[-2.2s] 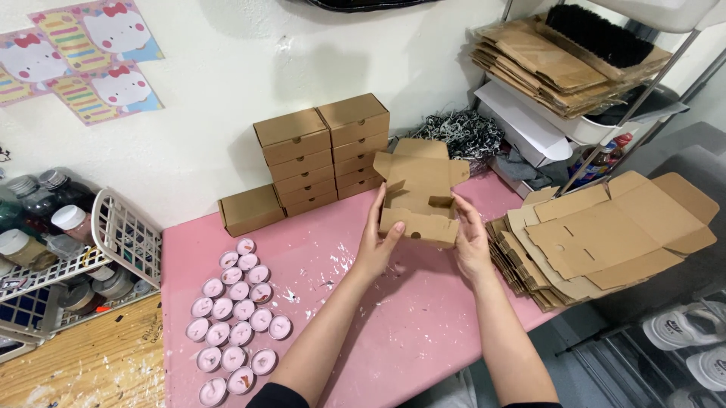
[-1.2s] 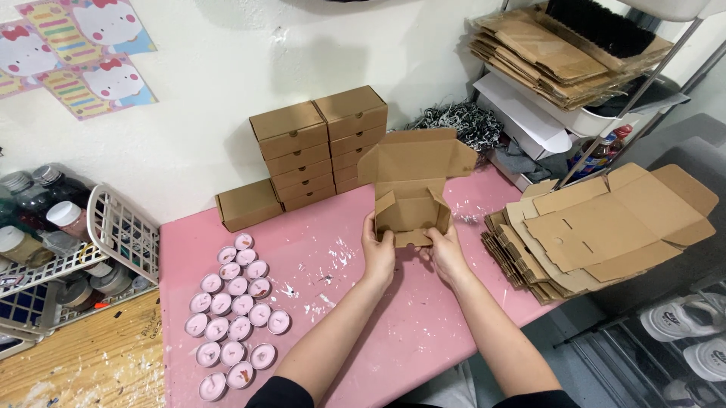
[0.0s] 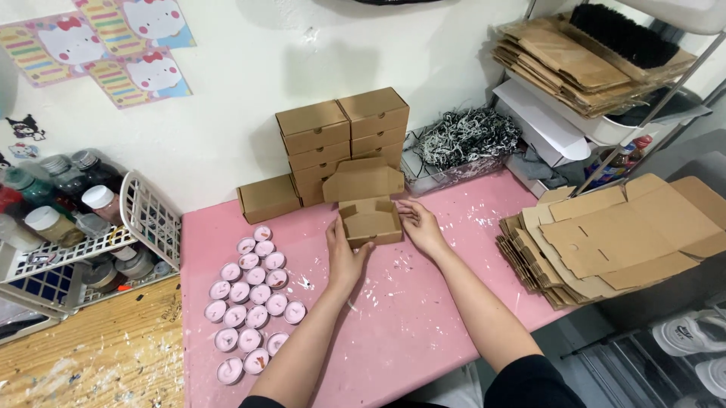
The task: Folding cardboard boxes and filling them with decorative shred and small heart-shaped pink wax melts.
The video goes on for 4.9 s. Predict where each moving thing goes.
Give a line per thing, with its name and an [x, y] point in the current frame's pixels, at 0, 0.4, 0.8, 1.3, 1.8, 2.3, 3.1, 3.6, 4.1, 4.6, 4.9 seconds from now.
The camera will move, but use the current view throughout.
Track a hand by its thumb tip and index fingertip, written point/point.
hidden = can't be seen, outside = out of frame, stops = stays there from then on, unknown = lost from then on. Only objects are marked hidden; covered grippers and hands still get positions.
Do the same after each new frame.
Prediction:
small brown cardboard box: [370, 219] [371, 217] [377, 222] [376, 222] [383, 226] [383, 226] [383, 226] [383, 226] [382, 223] [389, 233] [393, 258]
bunch of black and white paper shred: hidden hidden [431, 141] [415, 107] [404, 177] [374, 173] [384, 198] [370, 195] [374, 220] [370, 242] [370, 242]
left hand: [372, 244]/[339, 211] [369, 245]/[358, 230] [364, 237]/[353, 226] [375, 241]/[354, 217] [402, 199]/[405, 177] [362, 192]/[361, 176] [371, 213]/[385, 197] [363, 212]/[377, 195] [365, 222]/[366, 198] [372, 251]/[363, 217] [373, 255]/[367, 230]
right hand: [404, 218]/[402, 200] [430, 169]/[437, 155] [427, 154]/[430, 148] [436, 116]/[435, 112] [406, 197]/[404, 185] [433, 142]/[428, 134] [397, 205]/[378, 178] [469, 136]/[472, 114] [394, 238]/[386, 223] [376, 173]/[388, 163] [385, 195]/[387, 183]

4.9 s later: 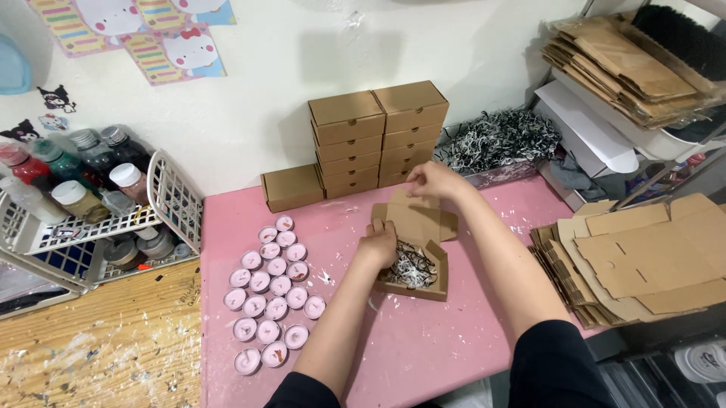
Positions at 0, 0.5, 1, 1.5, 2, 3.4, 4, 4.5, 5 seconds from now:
small brown cardboard box: [413, 263] [407, 263] [407, 264] [407, 264] [396, 247] [398, 230] [399, 235] [404, 246] [404, 246]
bunch of black and white paper shred: [412, 266] [412, 266] [412, 266] [396, 283] [399, 257] [397, 227] [399, 240] [401, 258] [401, 258]
small clear plastic bag: hidden hidden hidden hidden hidden hidden [466, 144] [449, 166] [394, 234]
left hand: [390, 256]/[386, 229] [343, 224]/[337, 206] [316, 217]/[313, 209] [389, 240]/[387, 221] [394, 282]/[385, 258] [421, 263]/[408, 253] [423, 266]/[413, 238] [414, 246]/[399, 220] [383, 219]/[382, 223]
right hand: [408, 194]/[411, 182] [382, 223]/[379, 207] [329, 251]/[332, 246] [431, 261]/[425, 263] [420, 264]/[424, 262] [447, 169]/[452, 156] [480, 150]/[479, 107] [458, 181]/[459, 186] [409, 247]/[421, 195]

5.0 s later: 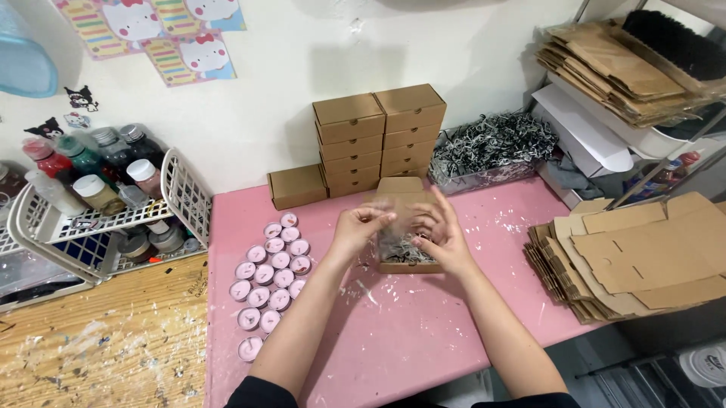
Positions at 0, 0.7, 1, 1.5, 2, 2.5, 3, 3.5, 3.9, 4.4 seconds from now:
small clear plastic bag: [399, 230] [390, 253] [386, 268] [399, 283] [345, 246] [345, 249] [355, 256] [363, 255] [388, 221] [414, 212]
pink wax melt in round cup: [316, 295] [316, 295] [316, 295] [316, 295] [316, 295] [319, 292] [365, 221] [369, 243] [386, 219] [421, 220]
left hand: [389, 217]/[388, 221] [399, 245]/[396, 233] [396, 244]/[397, 236] [393, 246]/[390, 237] [344, 216]/[334, 213] [348, 224]/[342, 218] [362, 245]/[358, 235] [366, 242]/[364, 234] [377, 211]/[372, 206] [388, 215]/[388, 210]
right hand: [413, 240]/[424, 192] [412, 249]/[411, 241] [408, 250]/[408, 244] [408, 251]/[407, 246] [370, 277]/[372, 263] [329, 309]/[328, 279] [380, 232]/[365, 206] [386, 232]/[366, 223] [404, 243]/[398, 236] [445, 216]/[442, 212]

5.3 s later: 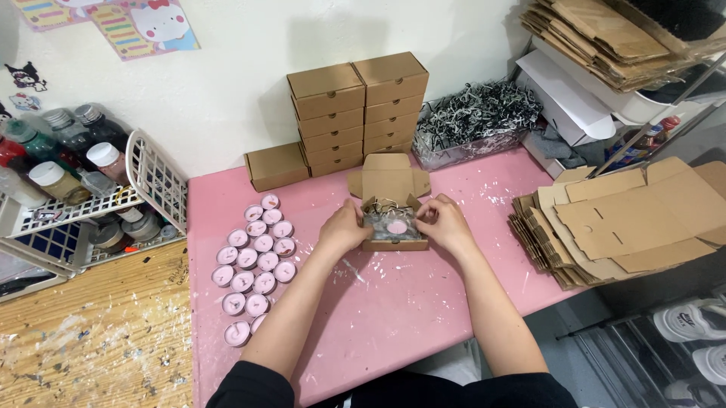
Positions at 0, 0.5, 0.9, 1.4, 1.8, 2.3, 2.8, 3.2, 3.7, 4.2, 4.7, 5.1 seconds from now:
small brown cardboard box: [394, 220] [393, 220] [391, 218] [394, 216] [396, 215] [398, 218] [405, 216] [410, 197] [401, 198] stops
bunch of black and white paper shred: [391, 216] [391, 216] [391, 216] [391, 216] [391, 216] [391, 216] [403, 214] [408, 195] [399, 194] hidden hidden hidden
small clear plastic bag: [394, 226] [392, 228] [384, 228] [389, 224] [390, 224] [394, 225] [404, 226] [406, 204] [398, 206] [397, 202] hidden hidden
pink wax melt in round cup: [397, 227] [398, 228] [395, 228] [398, 225] [398, 224] [399, 223] [407, 225] [409, 202] [400, 204] [397, 200] hidden hidden
left hand: [370, 229]/[359, 222] [382, 257]/[367, 202] [385, 255]/[363, 199] [387, 255]/[366, 199] [388, 256]/[369, 200] [388, 255]/[370, 200] [396, 259]/[376, 194] [405, 227]/[370, 172] [396, 222]/[362, 187] [390, 214]/[361, 181] [396, 218]/[363, 175] [387, 200]/[369, 179]
right hand: [417, 224]/[421, 217] [413, 213]/[415, 188] [398, 224]/[386, 215] [401, 212]/[397, 196] [396, 226]/[400, 198] [425, 201]/[423, 198] [438, 204]/[434, 202] [437, 183]/[433, 179] [411, 209]/[418, 184] [412, 215]/[423, 175] [417, 200]/[418, 181] [415, 197]/[417, 182]

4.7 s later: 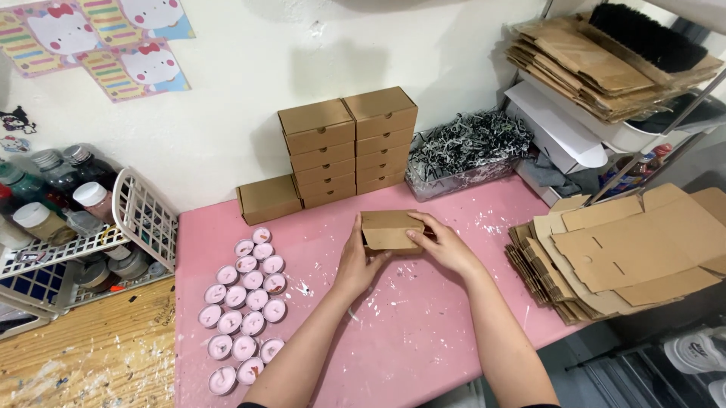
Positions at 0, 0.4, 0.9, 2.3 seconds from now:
small brown cardboard box: [392, 232] [393, 232] [390, 230] [265, 195]
left hand: [388, 252]/[355, 210] [379, 235]/[361, 213] [384, 241]/[366, 218] [267, 216]/[227, 182]
right hand: [409, 234]/[409, 214] [407, 231]/[409, 215] [407, 255]/[407, 219] [334, 228]/[328, 207]

